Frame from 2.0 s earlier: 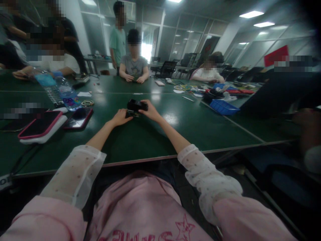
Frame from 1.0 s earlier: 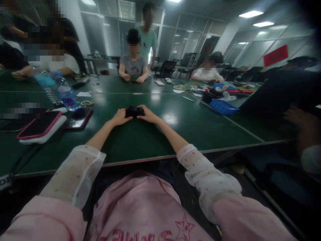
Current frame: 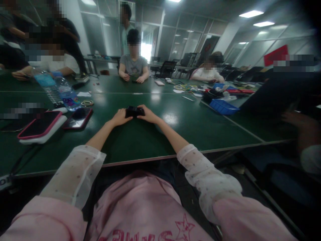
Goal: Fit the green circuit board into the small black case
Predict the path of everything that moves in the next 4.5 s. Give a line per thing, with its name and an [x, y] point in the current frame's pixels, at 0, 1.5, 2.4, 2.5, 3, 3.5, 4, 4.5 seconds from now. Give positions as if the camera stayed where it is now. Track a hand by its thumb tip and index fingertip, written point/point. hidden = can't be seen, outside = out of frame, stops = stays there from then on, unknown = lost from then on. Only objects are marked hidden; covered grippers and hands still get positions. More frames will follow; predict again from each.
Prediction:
left hand: [132, 117]/[129, 111] [132, 117]/[130, 112] [132, 117]/[129, 111] [132, 117]/[129, 111] [132, 117]/[130, 112] [132, 117]/[130, 112] [132, 117]/[130, 109] [132, 118]/[128, 104]

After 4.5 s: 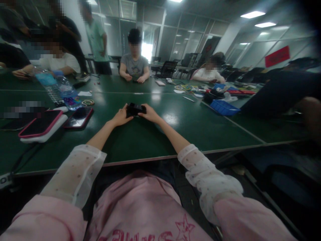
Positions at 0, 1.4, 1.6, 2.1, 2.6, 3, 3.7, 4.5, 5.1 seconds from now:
small black case cover: [136, 109] [138, 106] [138, 106] [139, 106] [139, 105] [147, 98] [153, 106] [153, 106] [149, 106]
left hand: [133, 118]/[128, 104] [133, 117]/[129, 112] stops
right hand: [139, 114]/[140, 106] [137, 111]/[141, 104] [138, 111]/[141, 104] [141, 111]/[143, 104] [140, 110]/[143, 103] [146, 102]/[151, 97] [153, 109]/[157, 105] [153, 109]/[157, 105] [150, 110]/[154, 106]

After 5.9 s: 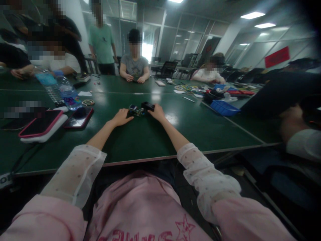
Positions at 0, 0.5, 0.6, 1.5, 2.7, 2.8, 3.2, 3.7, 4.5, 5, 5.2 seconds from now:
small black case cover: [148, 106] [147, 106] [147, 106] [148, 106] [148, 106] [148, 107] [148, 107] [148, 107] [148, 105] [140, 103] [139, 106]
right hand: [149, 111]/[153, 106] [149, 111]/[152, 106] [149, 111]/[152, 106] [149, 111]/[152, 106] [149, 111]/[152, 106] [149, 111]/[152, 106] [149, 111]/[152, 106] [149, 111]/[152, 106] [149, 109]/[152, 104] [140, 106]/[144, 100] [140, 110]/[142, 102]

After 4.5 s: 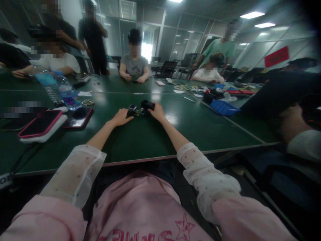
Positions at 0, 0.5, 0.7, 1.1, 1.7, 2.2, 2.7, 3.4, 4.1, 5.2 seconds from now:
small black case cover: [148, 105] [140, 103] [139, 105] [136, 110] [136, 110] [136, 110] [137, 107] [156, 101] [156, 105] [156, 105]
right hand: [149, 109]/[152, 104] [140, 106]/[144, 100] [139, 110]/[142, 102] [138, 116]/[139, 108] [138, 116]/[139, 108] [138, 116]/[139, 108] [139, 112]/[141, 105] [156, 106]/[160, 101] [156, 110]/[161, 106] [155, 109]/[161, 104]

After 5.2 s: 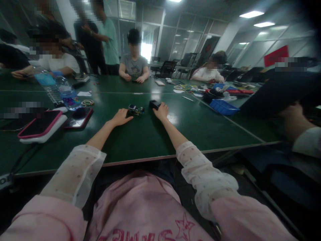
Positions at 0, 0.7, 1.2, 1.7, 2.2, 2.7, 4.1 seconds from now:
small black case cover: [155, 105] [141, 99] [136, 110] [136, 111] [135, 111] [135, 111] [133, 113]
right hand: [155, 109]/[161, 104] [143, 102]/[145, 96] [139, 114]/[138, 105] [137, 116]/[136, 105] [136, 117]/[136, 104] [136, 117]/[136, 104] [135, 119]/[135, 109]

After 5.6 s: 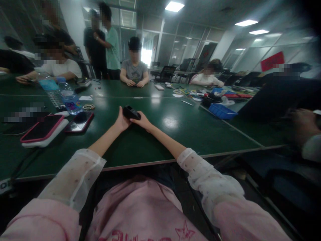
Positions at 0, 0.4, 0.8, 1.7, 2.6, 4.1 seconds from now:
small black case cover: [131, 113] [130, 114] [130, 115] [145, 103] [146, 110] [140, 107]
right hand: [130, 120]/[134, 114] [129, 122]/[132, 115] [130, 122]/[132, 113] [143, 107]/[148, 102] [146, 114]/[149, 109] [139, 111]/[144, 107]

